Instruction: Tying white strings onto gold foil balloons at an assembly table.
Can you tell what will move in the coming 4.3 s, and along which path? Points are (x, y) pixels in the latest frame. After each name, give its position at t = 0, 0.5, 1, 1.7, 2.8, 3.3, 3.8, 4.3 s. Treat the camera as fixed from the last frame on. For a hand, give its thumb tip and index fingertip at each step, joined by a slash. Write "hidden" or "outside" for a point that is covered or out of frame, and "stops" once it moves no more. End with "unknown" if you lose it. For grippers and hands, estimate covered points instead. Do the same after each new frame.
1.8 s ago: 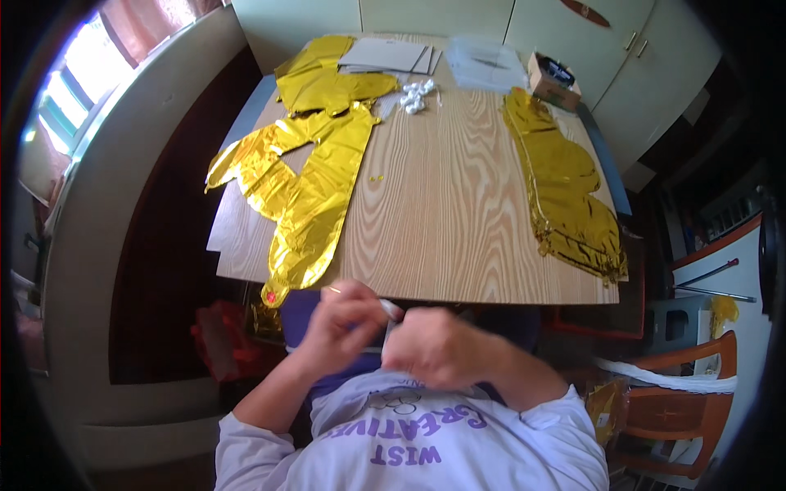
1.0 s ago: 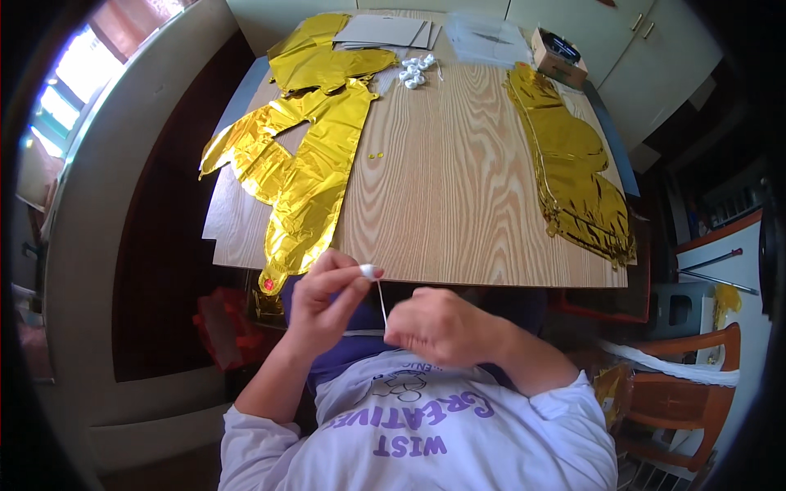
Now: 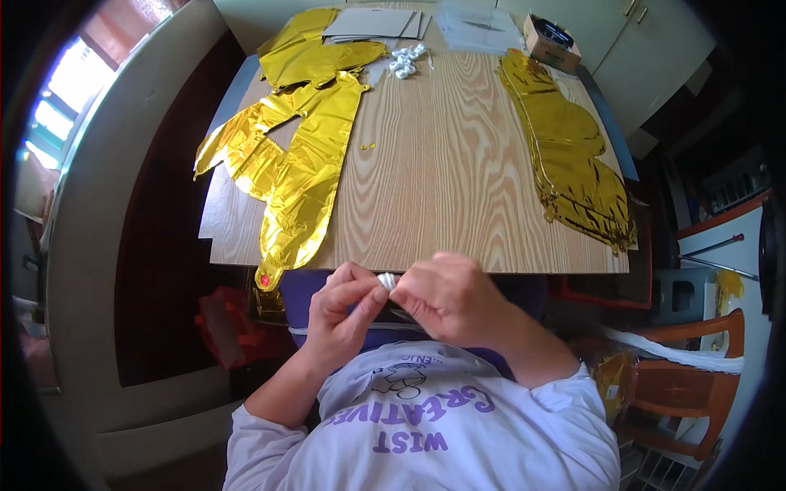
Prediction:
white ribbon coil: (387, 282) (394, 291) (401, 314) (407, 318) (408, 78) hidden hidden hidden
left hand: (385, 294)/(397, 281) (390, 309)/(397, 298) (401, 324)/(401, 326) (399, 318)/(411, 322) (357, 313)/(366, 282) (349, 337)/(352, 326) (371, 339)/(373, 328) (375, 335)/(375, 324)
right hand: (393, 307)/(406, 304) (396, 315)/(415, 311) (421, 308)/(428, 305) (415, 329)/(417, 307) (414, 71)/(415, 72) (438, 338)/(438, 332) (425, 338)/(425, 330) (420, 328)/(418, 326)

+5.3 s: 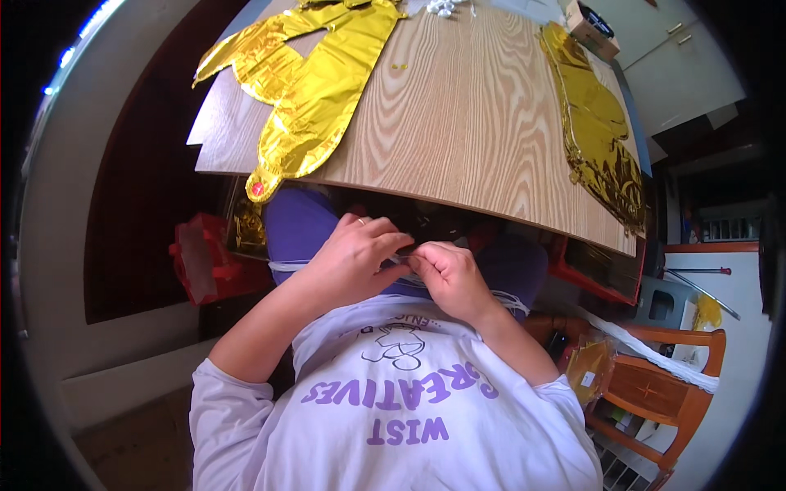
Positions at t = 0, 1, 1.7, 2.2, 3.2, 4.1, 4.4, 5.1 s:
white ribbon coil: (404, 258) (380, 222) (363, 225) (427, 294) (398, 232) (405, 217) (403, 211) (430, 254)
left hand: (400, 263)/(402, 254) (368, 212)/(379, 209) (382, 264)/(391, 254) (397, 285)/(412, 282) (396, 259)/(403, 249) (395, 239)/(406, 227) (392, 234)/(402, 225) (408, 254)/(415, 247)
right hand: (414, 259)/(415, 260) (394, 279)/(396, 274) (402, 302)/(407, 297) (416, 261)/(423, 264) (411, 268)/(417, 273) (408, 279)/(416, 278) (409, 278)/(416, 277) (421, 241)/(426, 237)

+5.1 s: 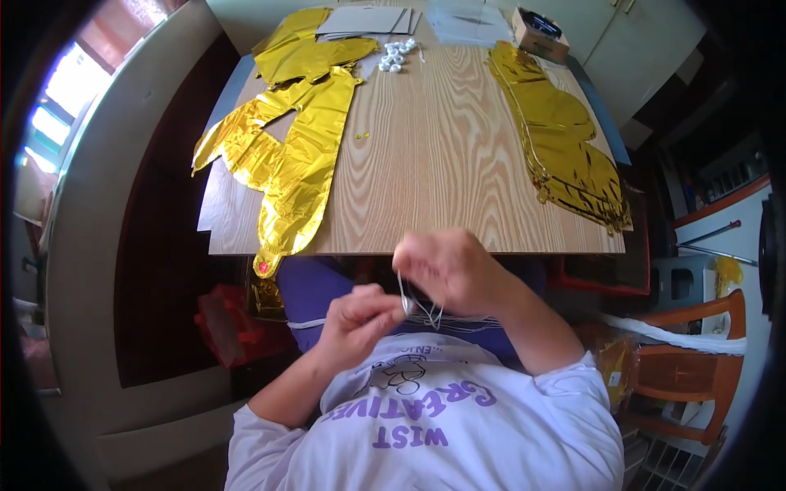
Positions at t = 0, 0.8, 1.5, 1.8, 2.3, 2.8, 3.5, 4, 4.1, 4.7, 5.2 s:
white ribbon coil: (407, 304) (397, 294) (389, 285) (387, 281) (385, 275) (409, 321) (425, 87) (411, 69) hidden hidden hidden
left hand: (394, 305)/(401, 298) (387, 293)/(397, 292) (381, 291)/(392, 285) (380, 285)/(392, 277) (384, 289)/(388, 272) (401, 324)/(411, 323) (374, 277)/(390, 260) (365, 314)/(377, 295) (358, 316)/(370, 299) (362, 328)/(364, 323) (387, 328)/(386, 317)
right hand: (397, 295)/(402, 291) (391, 299)/(400, 298) (383, 269)/(393, 269) (388, 279)/(397, 272) (391, 288)/(394, 281) (415, 329)/(414, 310) (422, 85)/(429, 88) (429, 58)/(435, 63) (449, 71)/(455, 69) (418, 327)/(418, 322) (413, 322)/(415, 318)

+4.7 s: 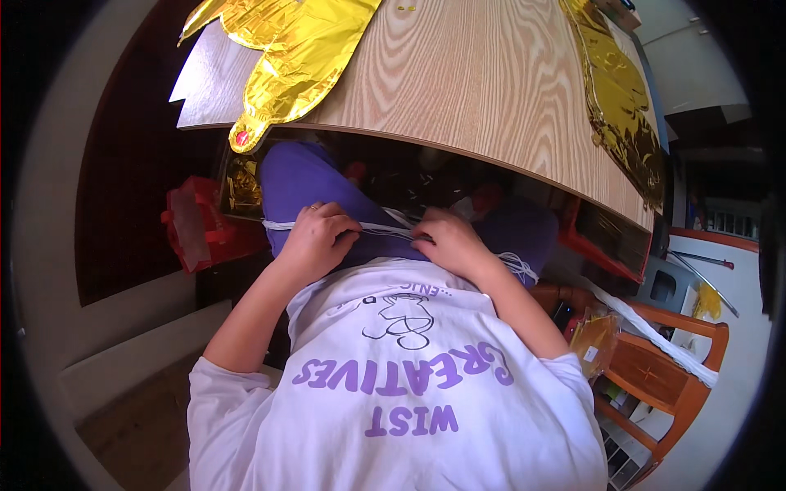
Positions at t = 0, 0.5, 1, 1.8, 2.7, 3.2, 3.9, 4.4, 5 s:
white ribbon coil: hidden hidden hidden (409, 209) (415, 217) (365, 149) (439, 242) (409, 175) (440, 206)
left hand: (352, 236)/(355, 230) (387, 240)/(387, 226) (384, 193)/(385, 185) (394, 210)/(405, 204) (385, 222)/(386, 219) (367, 179)/(377, 168) (400, 223)/(410, 221) (392, 179)/(400, 175) (410, 201)/(418, 194)
right hand: (417, 246)/(418, 239) (418, 238)/(420, 234) (401, 195)/(368, 188) (420, 248)/(426, 245) (409, 250)/(422, 246) (396, 263)/(407, 252) (420, 199)/(432, 199) (410, 212)/(425, 210) (424, 205)/(439, 207)

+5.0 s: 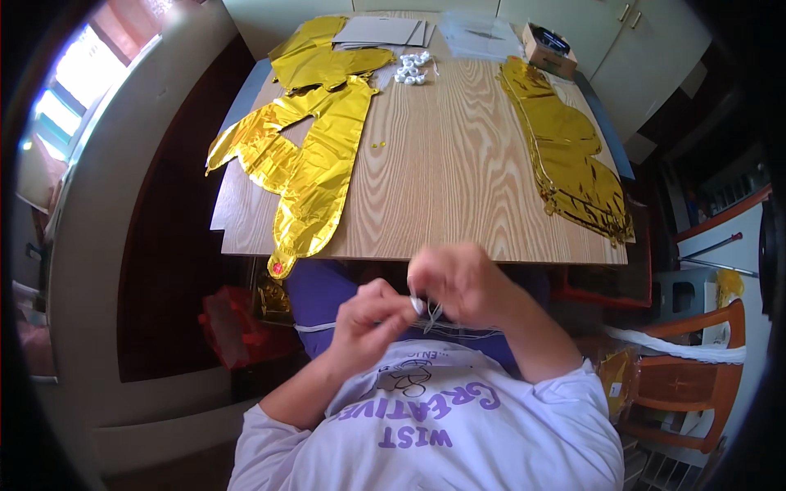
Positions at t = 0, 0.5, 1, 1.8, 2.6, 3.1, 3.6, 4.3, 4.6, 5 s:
white ribbon coil: (418, 306) (396, 282) (392, 320) (389, 322) (395, 325) (384, 284) (390, 287) (390, 293) (367, 276) (372, 276)
left hand: (399, 305)/(404, 299) (393, 290)/(401, 285) (377, 317)/(389, 328) (379, 328)/(392, 323) (389, 327)/(394, 316) (383, 300)/(387, 290) (382, 302)/(385, 293) (384, 303)/(389, 293) (364, 289)/(371, 279) (369, 287)/(376, 278)
right hand: (403, 308)/(416, 307) (398, 317)/(409, 320) (403, 262)/(407, 283) (401, 279)/(413, 279) (403, 301)/(407, 299) (390, 324)/(407, 325) (388, 317)/(400, 316) (391, 311)/(400, 309) (384, 323)/(391, 322) (386, 328)/(395, 326)

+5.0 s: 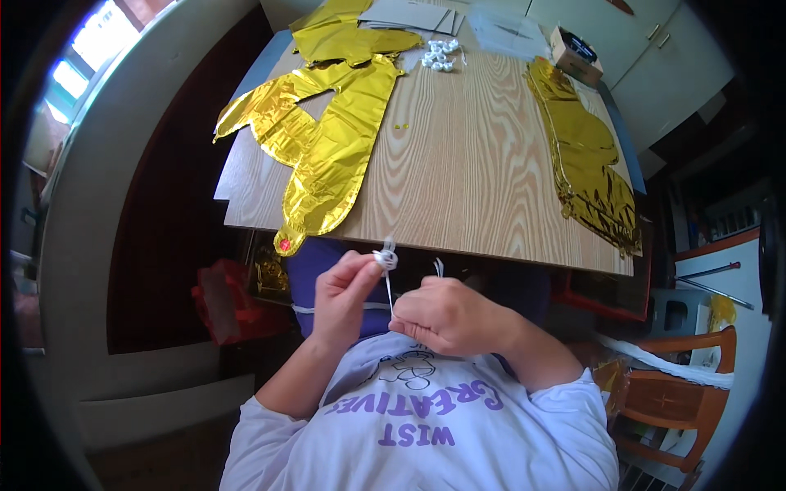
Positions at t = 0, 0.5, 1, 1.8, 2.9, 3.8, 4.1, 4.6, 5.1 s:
white ribbon coil: (386, 259) (426, 299) (396, 281) (414, 280) (413, 292) (424, 288) (414, 269) (431, 273) (429, 255)
left hand: (381, 270)/(389, 262) (408, 298)/(419, 294) (383, 284)/(398, 275) (405, 286)/(408, 281) (406, 292)/(410, 287) (419, 297)/(419, 289) (410, 277)/(406, 270) (422, 282)/(422, 270) (417, 265)/(418, 250)
right hand: (398, 315)/(407, 314) (406, 266)/(415, 266) (399, 282)/(408, 286) (420, 309)/(427, 306) (413, 299)/(419, 294) (432, 289)/(440, 287) (412, 291)/(413, 298) (433, 263)/(433, 256) (435, 258)/(423, 248)

